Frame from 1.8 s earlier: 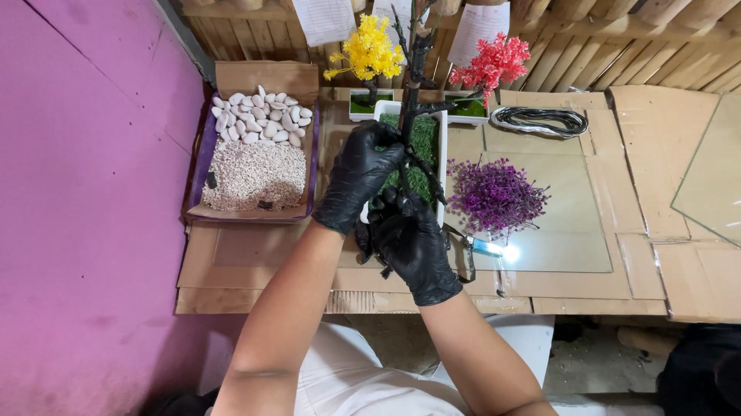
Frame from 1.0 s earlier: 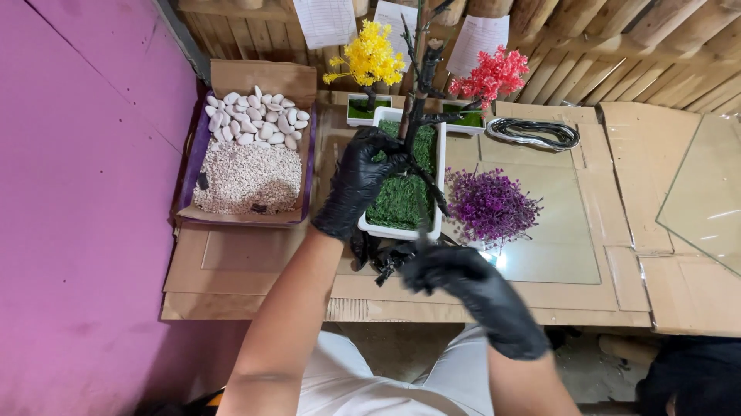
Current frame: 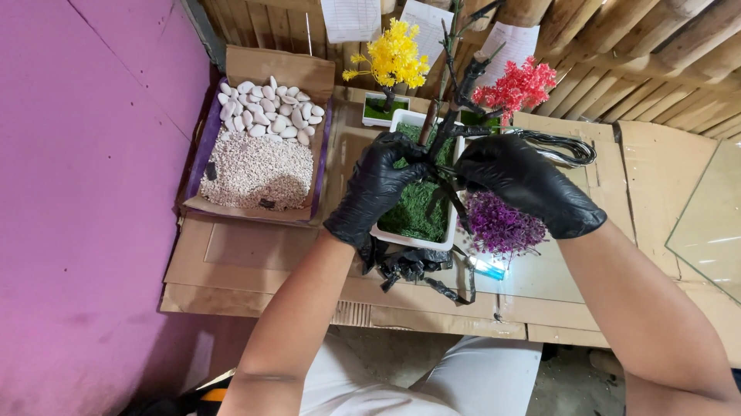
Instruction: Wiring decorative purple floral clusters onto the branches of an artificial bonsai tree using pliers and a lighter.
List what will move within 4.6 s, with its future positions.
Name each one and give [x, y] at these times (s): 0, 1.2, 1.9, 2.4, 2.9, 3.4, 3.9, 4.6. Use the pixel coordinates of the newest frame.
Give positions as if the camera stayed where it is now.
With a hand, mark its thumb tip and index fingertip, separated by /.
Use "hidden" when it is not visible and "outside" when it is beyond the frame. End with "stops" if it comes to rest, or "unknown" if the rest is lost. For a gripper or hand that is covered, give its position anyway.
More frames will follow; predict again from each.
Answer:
left hand: [433, 161]/[426, 157] [431, 164]/[424, 153] [431, 165]/[427, 150] [437, 165]/[428, 147] [434, 174]/[422, 140] [435, 167]/[426, 152] [428, 166]/[425, 156] [413, 158]/[413, 146]
right hand: [447, 168]/[451, 170] [471, 166]/[461, 166] [466, 177]/[458, 178] [457, 180]/[448, 180] [472, 183]/[463, 179] [446, 167]/[439, 172] [445, 160]/[442, 164] [400, 187]/[394, 188]

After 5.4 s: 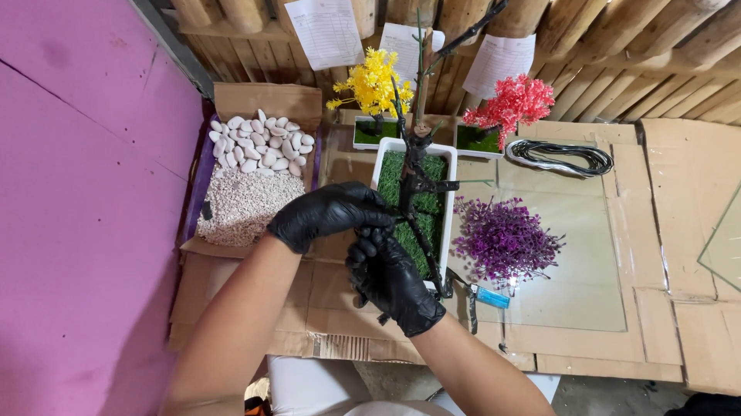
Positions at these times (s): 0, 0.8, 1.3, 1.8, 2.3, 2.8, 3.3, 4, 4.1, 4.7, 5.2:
black plastic wrapping strip: [396, 220] [382, 225] [370, 225] [352, 227] [339, 224] [347, 236] [352, 237] [332, 249] [334, 251] [333, 246] [356, 241]
left hand: [396, 212]/[388, 215] [363, 229]/[362, 230] [359, 215]/[360, 230] [349, 226]/[347, 235] [322, 220]/[314, 219] [314, 229]/[313, 234] [303, 244]/[295, 237] [305, 273]/[296, 258] [303, 279]/[298, 264] [308, 263]/[307, 259] [281, 257]/[307, 270]
right hand: [371, 231]/[364, 232] [468, 280]/[470, 254] [388, 253]/[382, 226] [377, 240]/[368, 228] [352, 238]/[355, 220] [374, 224]/[372, 215] [501, 231]/[501, 222] [368, 235]/[361, 237] [366, 237]/[363, 240] [352, 233]/[357, 239] [353, 236]/[359, 242]

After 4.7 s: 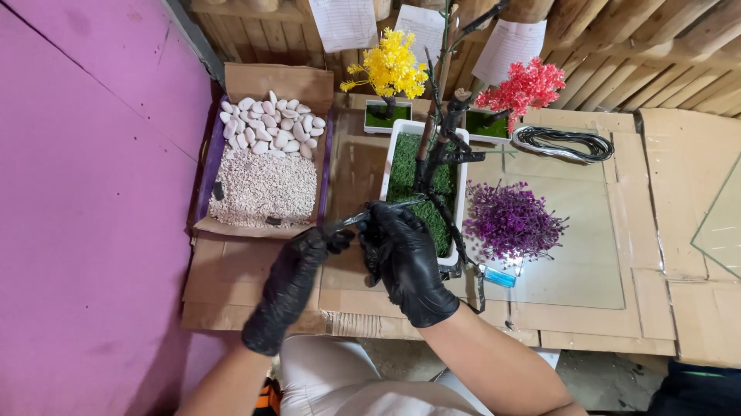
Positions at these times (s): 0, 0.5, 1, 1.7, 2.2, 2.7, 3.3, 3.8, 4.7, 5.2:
black plastic wrapping strip: [354, 218] [377, 213] [371, 217] [417, 197] [450, 188] [431, 190] [428, 185] [455, 174] [444, 187] hidden
left hand: [328, 236]/[325, 233] [305, 226]/[327, 242] [332, 228]/[338, 232] [401, 177]/[406, 165] [405, 199]/[392, 174] [394, 184]/[404, 171] [423, 195]/[416, 182] [427, 183]/[424, 182] [434, 202]/[425, 195] [429, 201]/[419, 194]
right hand: [376, 204]/[380, 210] [375, 207]/[381, 213] [371, 229]/[374, 220] [426, 178]/[423, 168] [494, 167]/[491, 159] [434, 167]/[418, 162] [440, 177]/[441, 166] [496, 153]/[496, 144] [455, 185]/[459, 191] [415, 214]/[415, 210]

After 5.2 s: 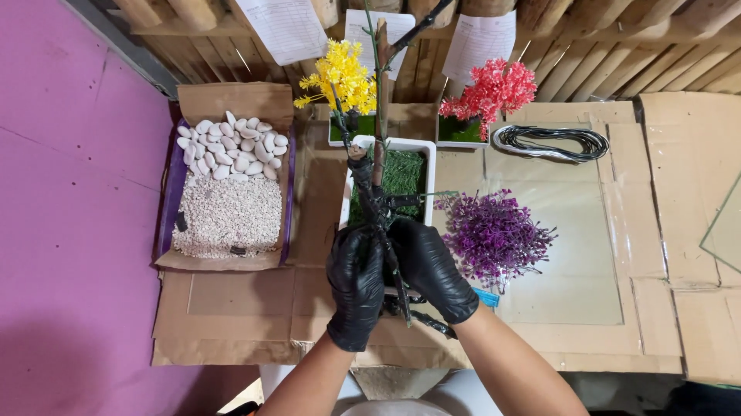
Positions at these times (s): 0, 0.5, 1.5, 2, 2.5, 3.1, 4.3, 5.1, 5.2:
black plastic wrapping strip: hidden hidden hidden hidden [380, 212] hidden [370, 232] [359, 230] [359, 229]
left hand: [384, 234]/[372, 228] [378, 248]/[372, 238] [356, 215]/[333, 212] [349, 214]/[347, 208] [380, 232]/[369, 213] [358, 209]/[364, 190] [350, 236]/[353, 235] [353, 228]/[353, 218] [357, 226]/[358, 216]
right hand: [379, 241]/[379, 237] [378, 257]/[380, 240] [330, 235]/[344, 225] [344, 230]/[353, 220] [391, 204]/[395, 193] [384, 183]/[381, 173] [405, 227]/[400, 218] [340, 229]/[346, 232] [340, 229]/[346, 235]

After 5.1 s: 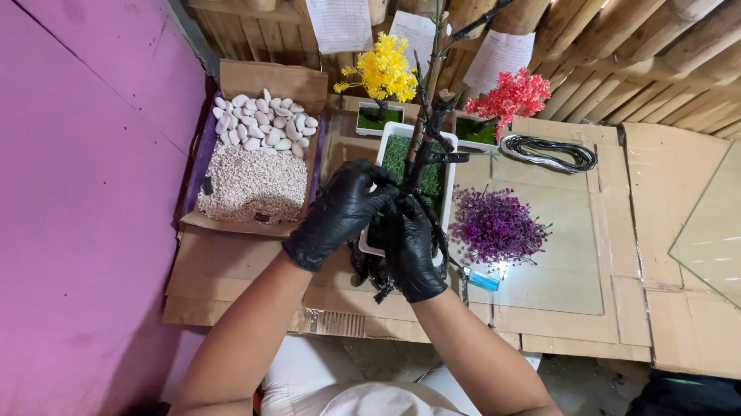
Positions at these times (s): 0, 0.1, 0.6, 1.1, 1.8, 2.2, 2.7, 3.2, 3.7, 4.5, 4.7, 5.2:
black plastic wrapping strip: [401, 192] [401, 191] [399, 192] [412, 199] hidden hidden [424, 196] [431, 191] [420, 195] [422, 203] [423, 205] [425, 210]
left hand: [399, 187]/[398, 179] [402, 185]/[401, 179] [403, 196]/[399, 193] [408, 200]/[407, 191] [405, 198]/[400, 185] [405, 185]/[408, 165] [416, 187]/[415, 171] [414, 185]/[415, 170] [408, 184]/[412, 165] [409, 200]/[409, 182] [406, 199]/[406, 183] [410, 193]/[412, 179]
right hand: [382, 190]/[387, 194] [382, 190]/[387, 197] [416, 229]/[429, 212] [410, 204]/[406, 195] [405, 197]/[403, 182] [395, 208]/[400, 196] [432, 205]/[433, 203] [445, 189]/[444, 194] [427, 200]/[421, 200] [442, 206]/[445, 211] [451, 199]/[452, 207] [443, 226]/[441, 224]

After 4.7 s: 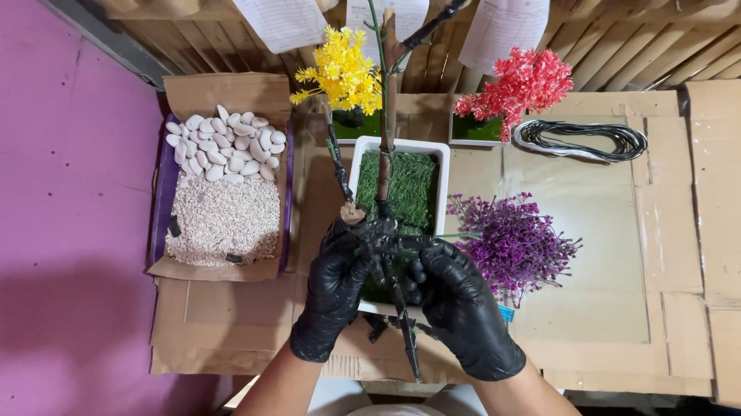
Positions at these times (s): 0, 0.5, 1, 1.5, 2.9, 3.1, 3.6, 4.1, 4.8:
black plastic wrapping strip: [394, 259] [397, 265] [394, 276] hidden hidden hidden [372, 252] [395, 261] hidden
left hand: [373, 252]/[370, 233] [374, 250]/[375, 231] [375, 250]/[378, 235] [360, 260]/[369, 254] [362, 248]/[365, 256] [357, 247]/[363, 256] [352, 256]/[353, 226] [374, 255]/[362, 224] [368, 279]/[369, 260]
right hand: [426, 257]/[427, 269] [423, 279]/[422, 276] [420, 281]/[429, 295] [380, 272]/[382, 285] [337, 286]/[348, 264] [340, 283]/[353, 278] [362, 250]/[372, 254] [408, 255]/[408, 258] [388, 266]/[363, 259]

